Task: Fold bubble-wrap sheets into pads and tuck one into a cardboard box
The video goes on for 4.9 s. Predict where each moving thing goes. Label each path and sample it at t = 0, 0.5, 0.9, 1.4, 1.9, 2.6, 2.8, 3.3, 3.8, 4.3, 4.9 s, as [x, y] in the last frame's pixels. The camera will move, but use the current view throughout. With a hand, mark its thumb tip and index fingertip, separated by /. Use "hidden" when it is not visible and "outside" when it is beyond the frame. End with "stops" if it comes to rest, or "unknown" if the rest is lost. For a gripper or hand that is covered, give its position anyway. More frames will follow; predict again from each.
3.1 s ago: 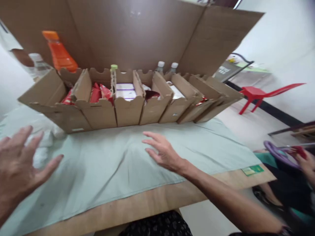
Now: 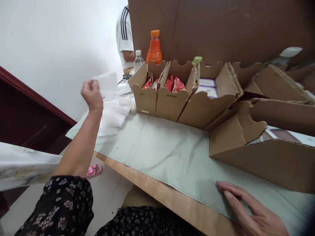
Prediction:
bubble-wrap sheet: [105, 87] [175, 156] [162, 168] [92, 143] [109, 132] [129, 121] stops
bubble-wrap sheet: hidden hidden hidden [122, 93] [156, 134] [197, 192] [205, 193] [232, 209] [189, 178] [210, 206] [201, 193]
left hand: [95, 79]/[96, 84] [170, 142]/[167, 146] [160, 157]/[155, 146] [82, 129]/[76, 131] unknown
right hand: [225, 191]/[218, 187] [197, 163]/[190, 148] [168, 152]/[168, 155] [124, 101]/[122, 104] [167, 134]/[170, 133] [219, 185]/[214, 174] [225, 182]/[214, 174] [290, 208]/[283, 203] [236, 210]/[228, 200] [258, 194]/[256, 201] [270, 207]/[272, 197]

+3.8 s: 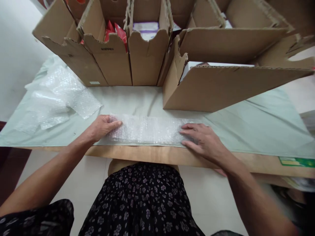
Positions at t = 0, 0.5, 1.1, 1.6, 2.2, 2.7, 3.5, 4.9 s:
bubble-wrap sheet: [150, 130] [163, 143] [161, 137] [160, 137] [155, 138] [159, 139] [167, 136] [148, 136]
left hand: [123, 123]/[115, 129] [110, 124]/[111, 112] [119, 121]/[114, 105] [152, 148]/[151, 125] [143, 140]/[145, 122] [118, 159]/[131, 148] [120, 131]/[118, 134] [137, 102]/[138, 89]
right hand: [182, 137]/[179, 134] [191, 120]/[192, 126] [202, 126]/[204, 120] [160, 143]/[161, 122] [164, 135]/[163, 119] [202, 168]/[195, 153] [214, 141]/[213, 135] [163, 168]/[164, 145]

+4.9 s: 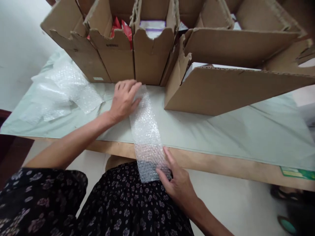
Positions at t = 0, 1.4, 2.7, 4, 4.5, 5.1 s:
cardboard box holding a white carton: [231, 75] [231, 75] [231, 75] [231, 75] [237, 80] [237, 81]
bubble-wrap sheet: [147, 134] [141, 119] [147, 121] [190, 143] [207, 101] [227, 48]
left hand: [138, 100]/[141, 87] [137, 151]/[138, 138] [134, 123]/[135, 117] [172, 113]/[186, 81] [191, 80]/[208, 76] [191, 80]/[206, 73]
right hand: [160, 168]/[162, 145] [147, 146]/[140, 142] [147, 135]/[145, 128] [206, 141]/[205, 140] unknown

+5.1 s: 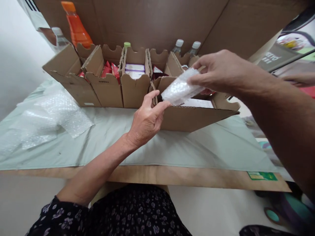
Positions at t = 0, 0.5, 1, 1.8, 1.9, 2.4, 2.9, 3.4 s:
cardboard box holding a white carton: [194, 107] [193, 108] [192, 108] [192, 108] [192, 108] [190, 107] [191, 106] [187, 107]
bubble-wrap sheet: [181, 88] [173, 93] [173, 90] [164, 99] stops
left hand: [161, 109]/[170, 105] [161, 107]/[170, 103] [160, 107]/[170, 103] [157, 111]/[165, 94] [158, 114]/[160, 91] [158, 120]/[161, 96] [160, 123]/[160, 102] [160, 124]/[159, 102]
right hand: [191, 83]/[189, 80] [182, 89]/[181, 80] [163, 72]/[176, 80] [164, 98]/[165, 102] [165, 100]/[164, 101] [176, 93]/[174, 95] [210, 126]/[214, 119] [197, 125]/[201, 118]

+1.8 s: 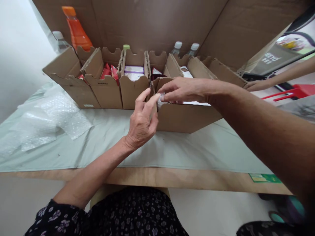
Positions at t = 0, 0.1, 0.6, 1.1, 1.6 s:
left hand: [154, 112]/[160, 95] [154, 115]/[155, 92] [156, 121]/[157, 97] [157, 124]/[157, 102] [157, 124]/[156, 102]
right hand: [160, 99]/[162, 103] [162, 101]/[161, 102] [172, 93]/[170, 96] [208, 127]/[212, 119] [195, 125]/[199, 119]

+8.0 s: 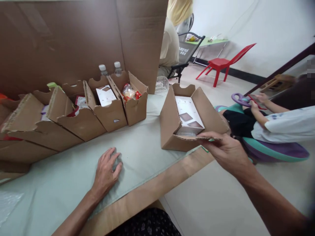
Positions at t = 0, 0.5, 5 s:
cardboard box holding a white carton: [190, 120] [167, 94] [154, 104]
left hand: [117, 161]/[119, 154] [118, 160]/[120, 153] [110, 183]/[88, 153]
right hand: [198, 139]/[196, 138] [175, 100]/[174, 100] [166, 141]/[152, 127]

